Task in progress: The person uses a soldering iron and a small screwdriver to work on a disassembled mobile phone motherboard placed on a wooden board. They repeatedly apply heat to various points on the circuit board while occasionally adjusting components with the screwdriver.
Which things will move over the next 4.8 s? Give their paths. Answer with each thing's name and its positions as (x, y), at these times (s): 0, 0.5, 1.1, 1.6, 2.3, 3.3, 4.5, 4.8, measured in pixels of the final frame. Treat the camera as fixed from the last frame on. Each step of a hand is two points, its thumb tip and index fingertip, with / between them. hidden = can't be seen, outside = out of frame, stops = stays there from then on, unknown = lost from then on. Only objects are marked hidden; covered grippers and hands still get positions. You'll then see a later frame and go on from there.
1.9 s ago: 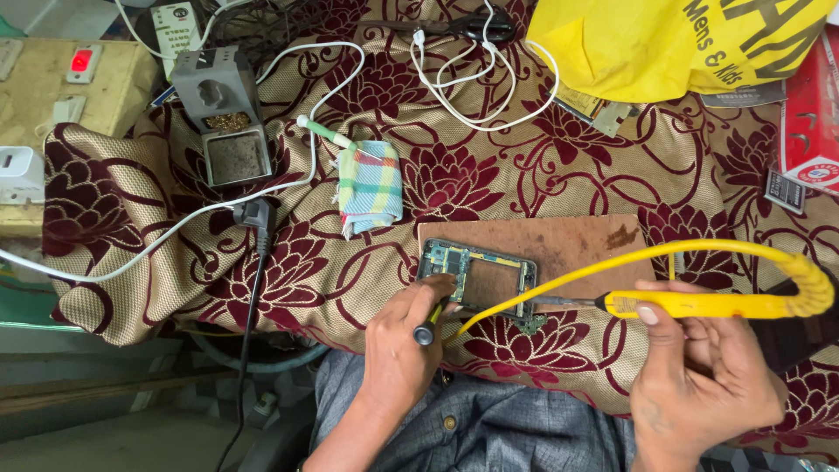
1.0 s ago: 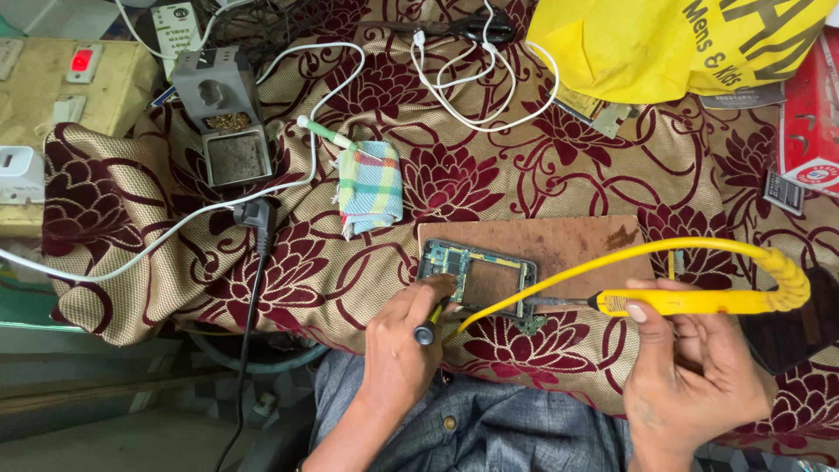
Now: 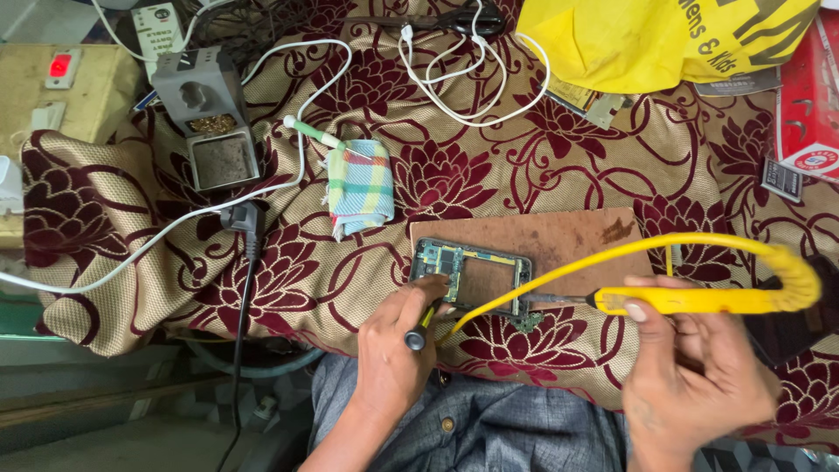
yellow soldering iron: (665, 300) (662, 295) (670, 298) (681, 293) (666, 332) (643, 352) (652, 370) (653, 363)
black and yellow screwdriver: (423, 324) (425, 328) (421, 332) (418, 336) (418, 336) (417, 338) (416, 347) (415, 348)
left hand: (443, 305)/(438, 288) (441, 308)/(437, 290) (440, 308)/(436, 292) (438, 313)/(438, 295) (441, 315)/(436, 296) (440, 315)/(438, 293) (441, 323)/(439, 299) (439, 322)/(438, 300)
right hand: (647, 290)/(673, 273) (643, 284)/(665, 271) (649, 294)/(675, 277) (657, 284)/(684, 264) (652, 328)/(682, 314) (641, 343)/(666, 334) (693, 354)/(651, 317) (662, 368)/(690, 348)

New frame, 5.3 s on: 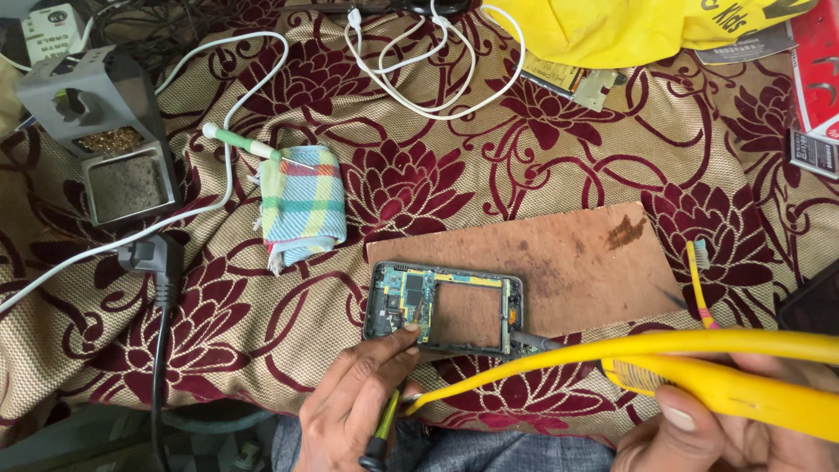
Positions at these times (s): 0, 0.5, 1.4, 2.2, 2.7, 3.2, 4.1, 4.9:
yellow soldering iron: (692, 382) (689, 377) (663, 305) (671, 331) (671, 340) (728, 354) (698, 332) (698, 336)
right hand: (727, 365)/(774, 341) (689, 383)/(736, 365) (629, 325)/(660, 293) (617, 341)/(655, 300) (619, 336)/(682, 321) (694, 337)/(731, 322) (685, 320)/(714, 317) (690, 335)/(720, 308)

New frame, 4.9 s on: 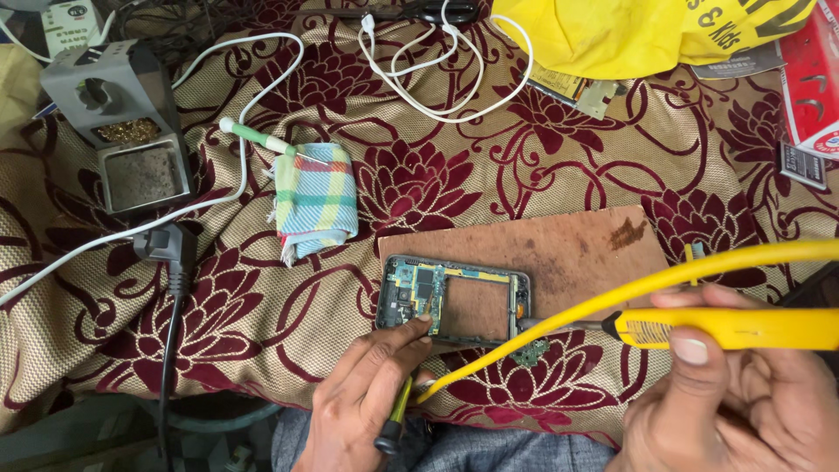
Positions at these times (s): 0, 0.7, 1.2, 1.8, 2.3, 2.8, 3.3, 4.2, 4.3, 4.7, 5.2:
yellow soldering iron: (704, 328) (721, 336) (717, 332) (712, 329) (716, 338) (708, 336) (718, 329) (718, 334) (717, 334) (706, 336) (701, 321)
right hand: (697, 326)/(725, 302) (708, 342)/(729, 339) (711, 321)/(729, 320) (706, 332)/(733, 304) (709, 328)/(727, 319) (698, 333)/(720, 309) (711, 330)/(733, 298) (717, 341)/(738, 303) (716, 337)/(734, 300) (691, 336)/(697, 287) (678, 334)/(704, 293)

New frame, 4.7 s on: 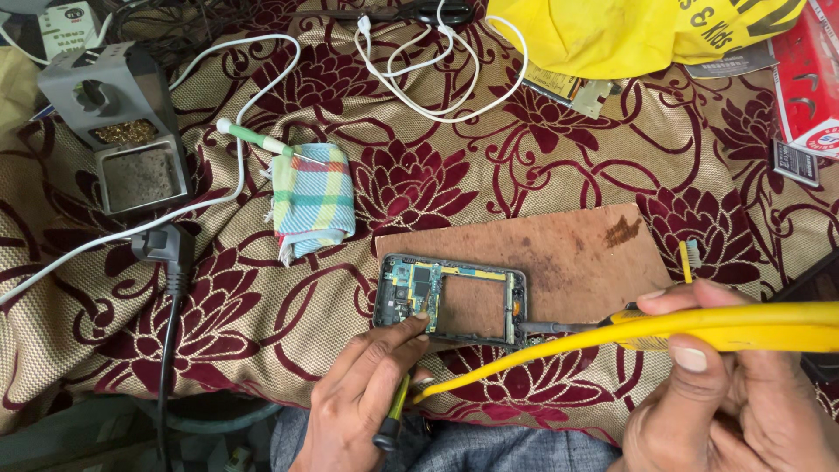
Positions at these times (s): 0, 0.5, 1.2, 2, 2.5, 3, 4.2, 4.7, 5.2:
yellow soldering iron: (696, 330) (691, 316) (705, 329) (686, 322) (699, 328) (693, 324) (693, 325) (689, 318) (712, 325)
right hand: (682, 330)/(687, 283) (669, 329)/(694, 288) (696, 323)/(715, 299) (665, 324)/(687, 290) (687, 310)/(714, 289) (672, 336)/(705, 295) (679, 326)/(704, 292) (667, 321)/(698, 283) (709, 321)/(737, 302)

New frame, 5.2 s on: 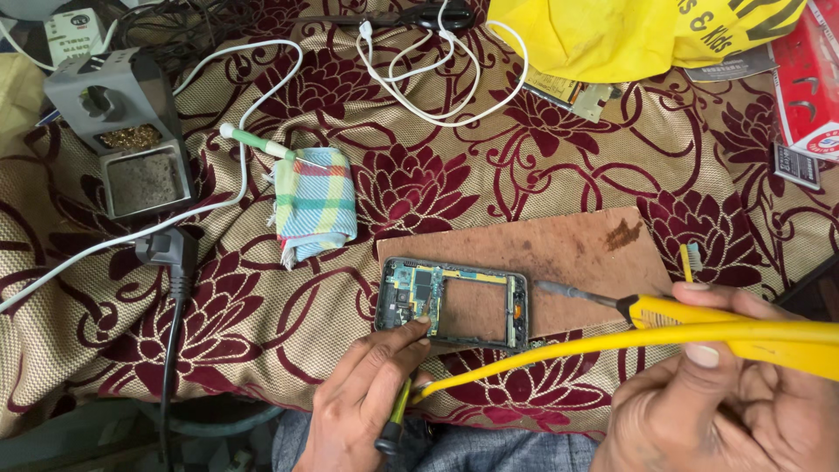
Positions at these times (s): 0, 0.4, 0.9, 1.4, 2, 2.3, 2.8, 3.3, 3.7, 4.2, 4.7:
yellow soldering iron: (713, 326) (694, 313) (691, 309) (690, 306) (689, 305) (670, 301) (654, 301) (691, 324) (728, 341) (706, 320) (690, 314)
disassembled phone frame with motherboard: (452, 303) (453, 302) (455, 302) (455, 303) (455, 303) (456, 298) (453, 285) (445, 309) stops
right hand: (710, 322)/(738, 305) (682, 303)/(706, 287) (678, 289)/(704, 279) (676, 291)/(705, 280) (671, 294)/(698, 280) (641, 288)/(665, 273) (634, 279)/(652, 273) (677, 343)/(693, 316) (709, 260)/(699, 226) (700, 322)/(711, 310) (667, 312)/(698, 288)

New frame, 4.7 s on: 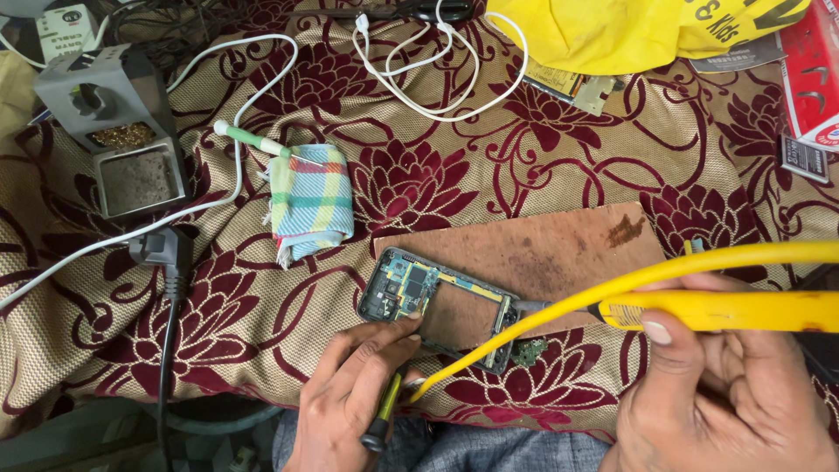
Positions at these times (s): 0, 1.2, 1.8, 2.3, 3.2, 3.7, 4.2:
yellow soldering iron: (687, 311) (695, 327) (683, 332) (675, 329) (717, 304) (711, 357) (648, 342)
black and yellow screwdriver: (388, 401) (390, 401) (392, 400) (385, 404) (343, 396) (359, 400) (366, 405)
disassembled phone frame with motherboard: (438, 308) (439, 307) (441, 308) (441, 308) (472, 310) (479, 326) (478, 337)
left hand: (419, 377)/(412, 342) (421, 379)/(413, 340) (423, 377)/(416, 341) (421, 373)/(412, 341) (399, 364)/(374, 342) (409, 367)/(386, 344) (415, 370)/(390, 345)
right hand: (664, 310)/(696, 284) (684, 328)/(700, 320) (674, 338)/(705, 306) (652, 324)/(687, 287) (708, 305)/(727, 296) (704, 351)/(715, 331) (643, 338)/(667, 303)

